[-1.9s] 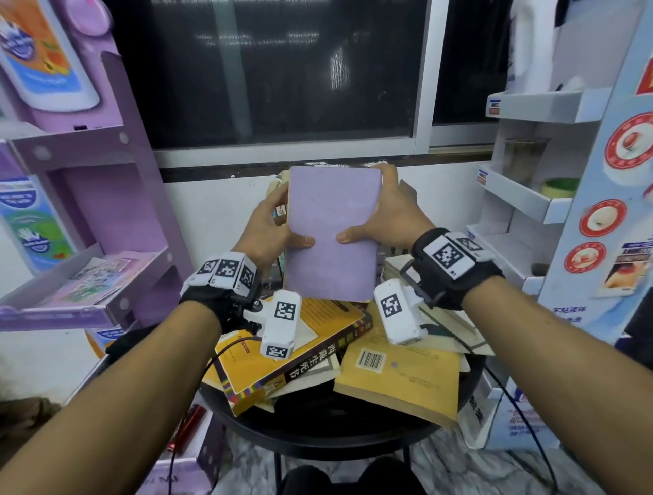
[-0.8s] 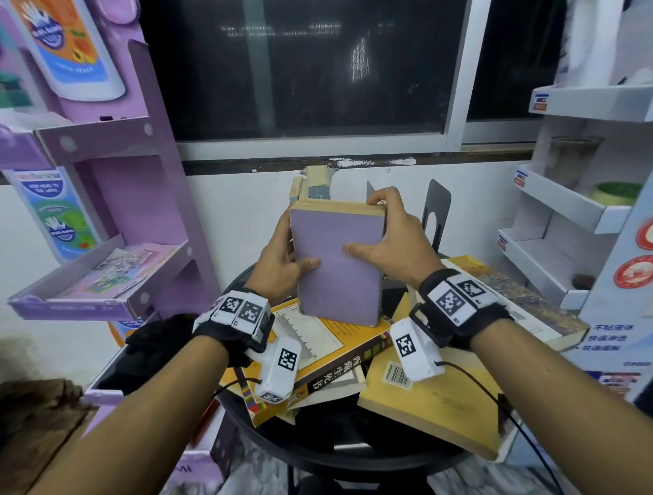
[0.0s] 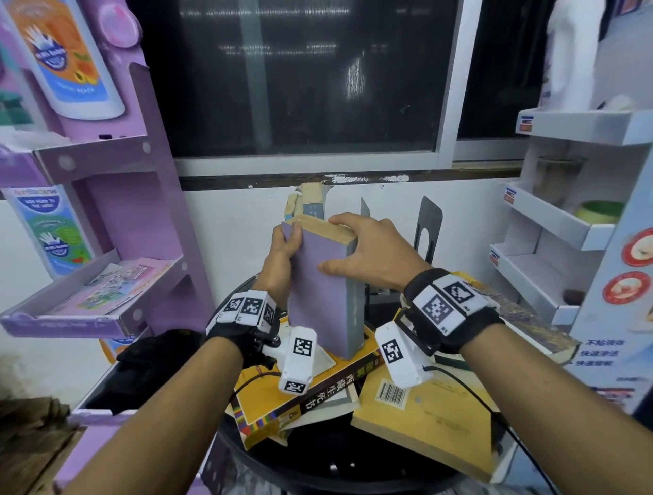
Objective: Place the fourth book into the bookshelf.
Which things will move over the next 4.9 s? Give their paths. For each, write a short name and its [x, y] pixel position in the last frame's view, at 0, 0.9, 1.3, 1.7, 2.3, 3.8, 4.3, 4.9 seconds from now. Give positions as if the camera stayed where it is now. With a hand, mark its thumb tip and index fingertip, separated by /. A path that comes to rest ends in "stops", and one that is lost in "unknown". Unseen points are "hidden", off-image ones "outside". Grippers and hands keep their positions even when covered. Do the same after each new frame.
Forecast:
lavender book with blue spine: [325, 286] [353, 272] [354, 256] [352, 243] [342, 243] [338, 251] stops
left hand: [298, 224]/[306, 224] [327, 203]/[335, 202] [310, 195]/[310, 188] [321, 194]/[317, 189] [322, 222]/[313, 195] [327, 237]/[311, 198] stops
right hand: [320, 262]/[328, 217] [350, 239]/[361, 227] [352, 225]/[362, 214] [351, 213]/[360, 204] [340, 220]/[347, 210] [331, 257]/[338, 209] [328, 256]/[334, 209] [333, 247]/[338, 208]

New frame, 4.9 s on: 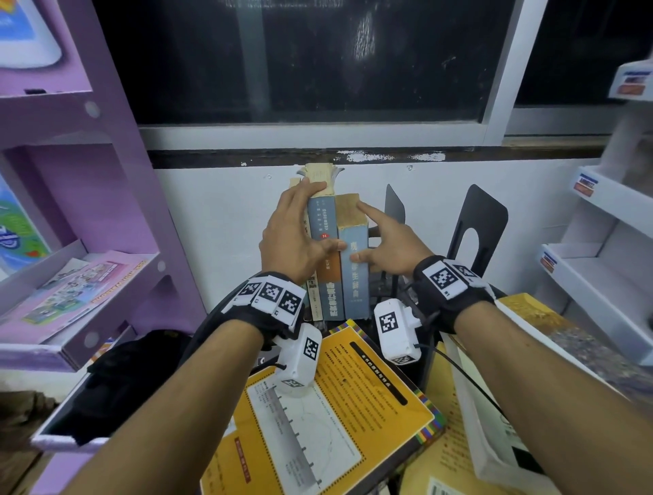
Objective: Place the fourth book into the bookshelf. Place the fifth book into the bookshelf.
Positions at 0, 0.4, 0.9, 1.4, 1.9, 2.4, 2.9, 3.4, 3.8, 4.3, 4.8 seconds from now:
white and yellow book with painting cover: [573, 342] [573, 342] [573, 342] [573, 342] [573, 342] [573, 342] [573, 342] [573, 342] [504, 337] stops
orange-yellow book with dark spine: [318, 418] [318, 418] [318, 418] [318, 418] [318, 418] [318, 418] [319, 452] outside outside stops
left hand: [347, 241]/[322, 186] [347, 240]/[322, 187] [337, 252]/[305, 184] [329, 290]/[291, 210] [343, 363]/[316, 293] [315, 417]/[294, 352] [314, 418]/[295, 357] [399, 366]/[367, 320] [551, 370]/[460, 312] [526, 355]/[454, 302] [518, 348]/[457, 294]
right hand: [352, 257]/[360, 201] [353, 265]/[359, 201] [351, 266]/[359, 227] [359, 294]/[367, 255] [356, 368]/[371, 317] [361, 419]/[385, 390] [372, 429]/[382, 382] [424, 361]/[431, 329] [519, 352]/[531, 328] [570, 381]/[592, 362] [576, 378]/[599, 367]

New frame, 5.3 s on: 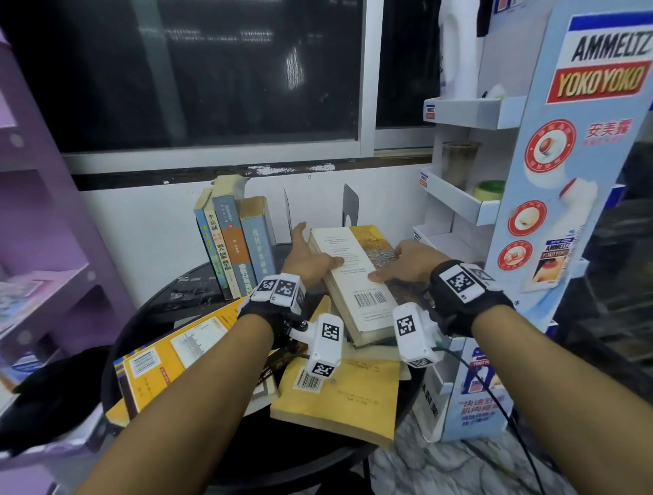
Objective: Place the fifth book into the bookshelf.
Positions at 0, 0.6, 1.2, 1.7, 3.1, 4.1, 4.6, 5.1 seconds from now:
white and yellow book with painting cover: [362, 281] [310, 235] [289, 206] [301, 195] [266, 205] [266, 230] [272, 235] [274, 236]
left hand: [341, 262]/[305, 227] [286, 212]/[269, 183] [273, 182]/[273, 154] [261, 215]/[270, 199] [246, 230]/[258, 213] [273, 235]/[261, 212] [275, 243]/[264, 207] [276, 241]/[265, 211]
right hand: [368, 276]/[390, 264] [325, 222]/[348, 204] [316, 180]/[319, 156] [313, 167]/[324, 139] [265, 172]/[286, 151] [253, 203]/[270, 191] [279, 253]/[260, 198] [276, 247]/[262, 200]

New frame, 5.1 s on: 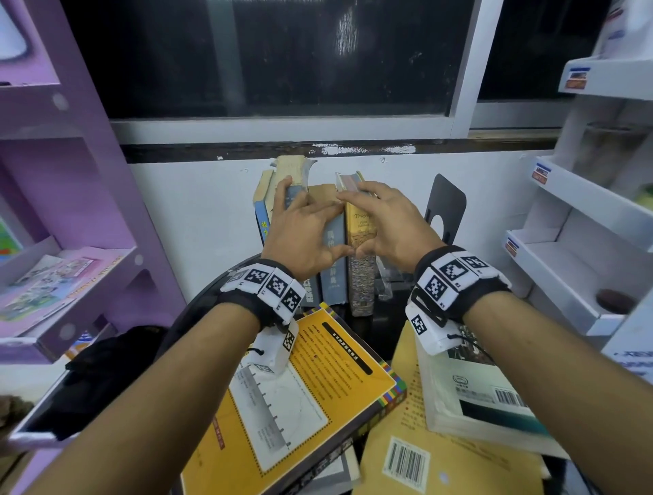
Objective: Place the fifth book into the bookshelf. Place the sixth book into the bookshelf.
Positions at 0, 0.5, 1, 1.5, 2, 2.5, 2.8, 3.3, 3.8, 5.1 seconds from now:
white and yellow book with painting cover: [360, 247] [359, 240] [362, 237] [357, 236] [357, 234] [360, 236] [358, 239] [379, 233] stops
orange-yellow book with dark spine: [290, 400] [290, 400] [290, 400] [290, 400] [290, 400] [290, 400] [290, 400] [290, 400] [284, 393] [263, 382]
left hand: [356, 250]/[343, 207] [349, 230]/[339, 212] [351, 228]/[340, 208] [324, 238]/[333, 207] [319, 239]/[310, 175] [323, 238]/[317, 176] [320, 236]/[312, 175] [302, 258]/[283, 188] [312, 351]/[283, 304] [255, 388]/[258, 332]
right hand: [353, 256]/[341, 193] [356, 246]/[341, 185] [356, 244]/[344, 182] [351, 244]/[341, 182] [351, 244]/[344, 181] [350, 242]/[348, 182] [347, 234]/[344, 181] [341, 252]/[352, 196] [325, 351]/[356, 302] [300, 359]/[304, 310]

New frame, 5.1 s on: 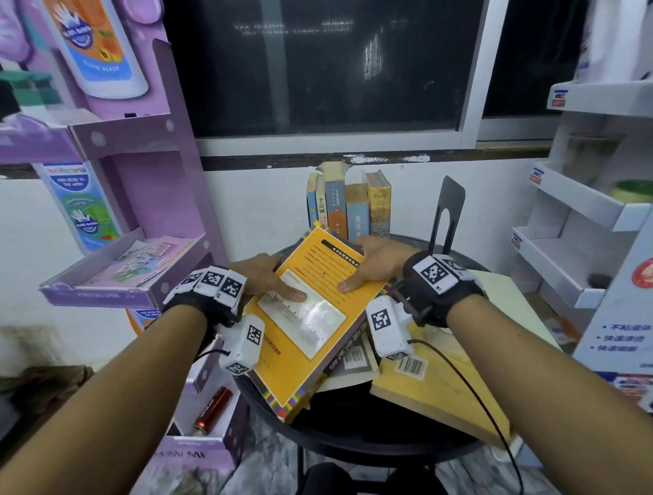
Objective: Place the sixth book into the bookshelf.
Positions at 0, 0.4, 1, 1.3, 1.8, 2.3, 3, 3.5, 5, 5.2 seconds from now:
orange-yellow book with dark spine: [309, 314] [308, 276] [316, 232] [323, 232] [402, 227] [457, 198] [424, 196] [402, 203] [394, 209] [394, 210]
left hand: [309, 301]/[307, 279] [301, 259]/[288, 223] [297, 227]/[286, 200] [306, 222]/[297, 199] [371, 208]/[362, 185] [379, 197]/[373, 172] [389, 197]/[387, 172] [391, 196]/[387, 171] [393, 209]/[382, 175] [392, 210]/[382, 175]
right hand: [338, 290]/[339, 264] [334, 250]/[332, 210] [348, 183]/[344, 144] [342, 179]/[340, 135] [413, 151]/[415, 123] [456, 134]/[466, 102] [424, 153]/[436, 130] [399, 171]/[413, 150] [389, 200]/[385, 165] [394, 197]/[387, 167]

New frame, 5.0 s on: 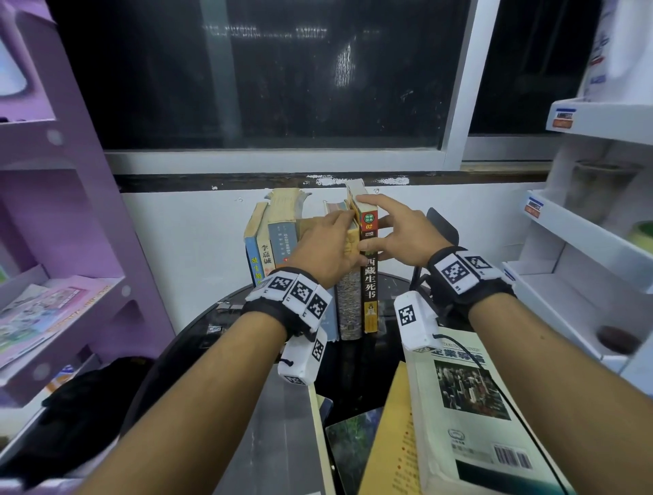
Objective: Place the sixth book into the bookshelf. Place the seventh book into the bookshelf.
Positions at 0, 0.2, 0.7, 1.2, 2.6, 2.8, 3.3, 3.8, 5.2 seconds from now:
orange-yellow book with dark spine: [368, 261] [369, 262] [369, 264] [369, 266] [383, 274] stops
pale green book with photo: [480, 413] [480, 413] [480, 413] [480, 413] [480, 413] [480, 413] [479, 409] [483, 413] [464, 305]
left hand: [367, 258]/[353, 210] [367, 259]/[352, 210] [366, 260]/[353, 209] [368, 259]/[354, 213] [412, 323]/[383, 274] [443, 355]/[403, 309] [478, 408]/[428, 353] [476, 432]/[427, 387] [433, 298]/[449, 306]
right hand: [362, 246]/[357, 198] [368, 242]/[359, 201] [367, 243]/[360, 201] [367, 242]/[357, 202] [437, 348]/[440, 324] [473, 371]/[478, 350] [510, 407]/[527, 386] [524, 434]/[548, 426] [490, 295]/[502, 231]

